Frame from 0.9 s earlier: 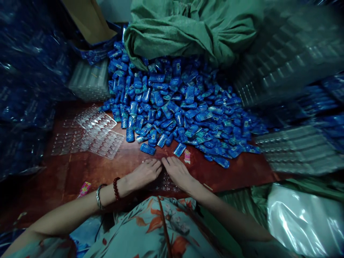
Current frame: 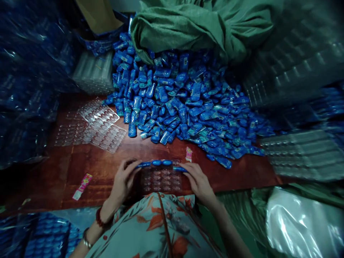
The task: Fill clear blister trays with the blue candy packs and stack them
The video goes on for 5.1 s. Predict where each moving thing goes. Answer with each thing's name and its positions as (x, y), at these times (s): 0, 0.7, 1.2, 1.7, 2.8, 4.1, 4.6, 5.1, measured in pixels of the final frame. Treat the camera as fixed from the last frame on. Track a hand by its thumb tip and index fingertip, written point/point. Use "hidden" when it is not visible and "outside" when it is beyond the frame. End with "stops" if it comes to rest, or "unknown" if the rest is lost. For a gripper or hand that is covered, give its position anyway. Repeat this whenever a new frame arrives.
clear blister tray: (162, 178) (162, 178) (162, 178) (162, 178) (161, 168) (163, 161) (159, 150) (159, 149)
blue candy pack: (144, 165) (150, 151) (154, 140) stops
blue candy pack: (180, 169) (171, 153) (164, 139) stops
blue candy pack: hidden hidden (153, 133) (141, 166) (155, 145) stops
blue candy pack: hidden hidden hidden (187, 167) (164, 143) stops
left hand: (139, 167)/(143, 160) (158, 171)/(164, 169) (153, 140)/(159, 133) (138, 169)/(140, 161) (151, 144)/(152, 139) (154, 169)/(159, 165) (150, 154)/(158, 150) (148, 149)/(153, 141)
right hand: (188, 172)/(179, 163) (168, 169)/(163, 165) (176, 141)/(167, 137) (190, 167)/(187, 161) (176, 160)/(171, 149) (173, 170)/(166, 166) (166, 153)/(162, 152) (171, 152)/(166, 144)

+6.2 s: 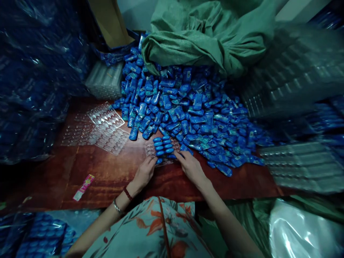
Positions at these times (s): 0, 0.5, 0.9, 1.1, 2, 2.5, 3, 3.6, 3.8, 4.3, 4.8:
blue candy pack: (189, 150) (178, 154) (170, 157) (170, 157) (170, 157) (170, 157) (170, 157) (170, 157) (170, 157) hidden hidden
blue candy pack: hidden hidden hidden hidden (150, 164) (149, 169) (153, 169) (159, 161) (158, 161) (157, 162) (152, 163)
blue candy pack: hidden (190, 154) (190, 154) (188, 154) (185, 168) (178, 171) (178, 178) (171, 164) (170, 164) (163, 171) (163, 171)
left hand: (154, 163)/(159, 159) (155, 162)/(161, 159) (159, 162)/(164, 157) (155, 149)/(158, 145) (144, 170)/(145, 162) (147, 167)/(148, 163) (145, 174)/(149, 166) (152, 168)/(161, 162) (154, 170)/(164, 167) (151, 163)/(160, 155) (137, 141)/(140, 132)
right hand: (182, 159)/(174, 154) (169, 161)/(165, 159) (181, 162)/(177, 155) (195, 158)/(188, 150) (185, 168)/(187, 162) (181, 171)/(179, 163) (180, 181)/(177, 173) (173, 168)/(167, 163) (173, 168)/(164, 165) (182, 163)/(175, 154) (195, 143)/(193, 136)

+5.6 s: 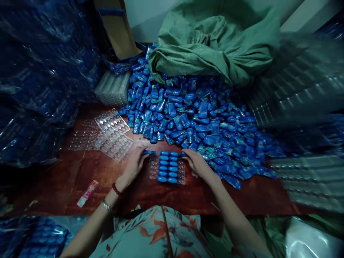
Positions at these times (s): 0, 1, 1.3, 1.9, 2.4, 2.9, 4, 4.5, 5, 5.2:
blue candy pack: (149, 153) (149, 151) (142, 145) (140, 143) (139, 140) (139, 140) (141, 144) (145, 162) (148, 160) (149, 159)
blue candy pack: (184, 154) (184, 156) (181, 158) (180, 158) (180, 157) hidden (177, 159) stops
blue candy pack: hidden hidden hidden (151, 128) (151, 152) hidden (150, 154) stops
blue candy pack: hidden hidden hidden hidden hidden hidden (184, 169) (180, 166) (178, 165) (177, 164)
left hand: (147, 154)/(148, 148) (146, 154)/(147, 146) (141, 148)/(141, 141) (151, 132)/(154, 127) (146, 154)/(152, 153) (150, 156)/(155, 156) (137, 148)/(139, 144) (141, 166)/(145, 159) (146, 166)/(155, 162) (142, 156)/(150, 149)
right hand: (184, 156)/(179, 153) (188, 157)/(185, 153) (189, 160)/(182, 154) (190, 161)/(181, 153) (189, 161)/(180, 154) (181, 161)/(175, 158) (189, 175)/(187, 170) (189, 169)/(181, 162) (180, 168)/(175, 163) (194, 164)/(188, 154)

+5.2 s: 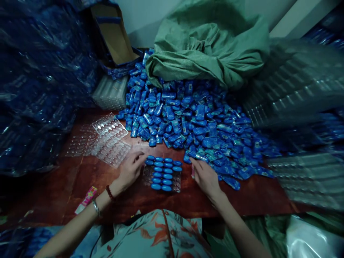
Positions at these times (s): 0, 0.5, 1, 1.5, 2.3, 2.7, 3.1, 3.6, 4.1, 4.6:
blue candy pack: hidden hidden (137, 169) (141, 169) (147, 168) stops
blue candy pack: hidden (200, 158) (179, 174) (178, 173) stops
blue candy pack: hidden hidden hidden hidden hidden (128, 165) (142, 176) (146, 172) stops
blue candy pack: hidden hidden hidden hidden hidden (185, 180) (176, 178) (176, 175) stops
blue candy pack: hidden hidden hidden hidden hidden hidden hidden (203, 161) (197, 165) (178, 180)
left hand: (141, 160)/(149, 153) (147, 145)/(153, 140) (129, 175)/(130, 169) (141, 177)/(150, 171) (145, 131)/(140, 125) (128, 166)/(121, 159) (140, 179)/(146, 173) (141, 168)/(149, 163) (171, 140)/(172, 137) (131, 181)/(129, 177)
right hand: (193, 167)/(187, 157) (200, 162)/(199, 154) (189, 180)/(177, 172) (181, 176)/(172, 172) (186, 158)/(180, 152) (192, 184)/(187, 177) (184, 181)/(175, 177) (198, 173)/(191, 164) (200, 170)/(196, 163) (190, 185)/(180, 178)

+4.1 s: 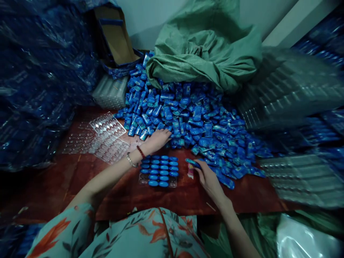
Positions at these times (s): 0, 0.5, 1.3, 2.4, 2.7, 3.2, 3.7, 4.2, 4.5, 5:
clear blister tray: (159, 172) (159, 172) (159, 172) (159, 172) (159, 172) (159, 172) (159, 172) (159, 172) (159, 172) (157, 161)
blue candy pack: hidden (132, 176) hidden (144, 168) (144, 168) (144, 168) (144, 168) (144, 168) (144, 168) hidden
blue candy pack: (193, 163) (174, 178) hidden (173, 173) (173, 173) (173, 173) (173, 173) (173, 173) (173, 173) hidden
blue candy pack: hidden hidden hidden (146, 149) (126, 180) (142, 176) (135, 175) (140, 176) (143, 174) (143, 169)
blue candy pack: hidden hidden hidden (190, 173) (177, 180) (172, 179) (173, 179) (172, 179) (171, 179) (172, 175)
left hand: (168, 139)/(170, 137) (128, 178)/(126, 175) (139, 178)/(150, 172) (146, 152)/(147, 147) (125, 182)/(125, 178) (135, 189)/(143, 182) (133, 175)/(131, 169) (132, 182)/(140, 174) (136, 179)/(144, 173) (136, 175)/(145, 168)
right hand: (196, 168)/(192, 162) (185, 182)/(177, 176) (175, 179)/(169, 178) (195, 172)/(195, 169) (182, 185)/(179, 179) (184, 185)/(171, 178) (180, 183)/(174, 178) (185, 187)/(173, 179) (182, 186)/(170, 180) (176, 179)/(169, 176)

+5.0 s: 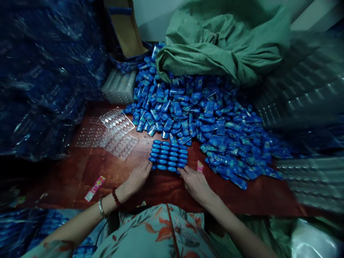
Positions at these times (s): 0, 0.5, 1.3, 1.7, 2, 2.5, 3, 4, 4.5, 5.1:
clear blister tray: (168, 157) (169, 153) (131, 188) (115, 187) (99, 184) (90, 156) stops
clear blister tray: (120, 144) (120, 144) (120, 144) (114, 148) (124, 156) (157, 170) (168, 174) stops
blue candy pack: hidden hidden hidden hidden hidden hidden hidden (160, 139) (141, 161) (161, 154)
blue candy pack: hidden hidden hidden hidden hidden hidden (185, 143) (185, 174) (186, 171) (185, 165)
left hand: (146, 169)/(155, 163) (155, 160)/(147, 145) (121, 195)/(108, 185) (119, 199)/(107, 189) (101, 195)/(90, 186) (97, 165)/(87, 154) (167, 138)/(172, 132) (162, 142)/(161, 134) (144, 158)/(141, 157) (159, 153)/(160, 149)
right hand: (186, 175)/(178, 173) (187, 172)/(192, 158) (153, 176)/(149, 170) (105, 145)/(102, 131) (120, 150)/(115, 139) (160, 160)/(156, 152) (188, 150)/(182, 141) (184, 176)/(181, 167) (183, 167)/(184, 164) (185, 164)/(185, 156)

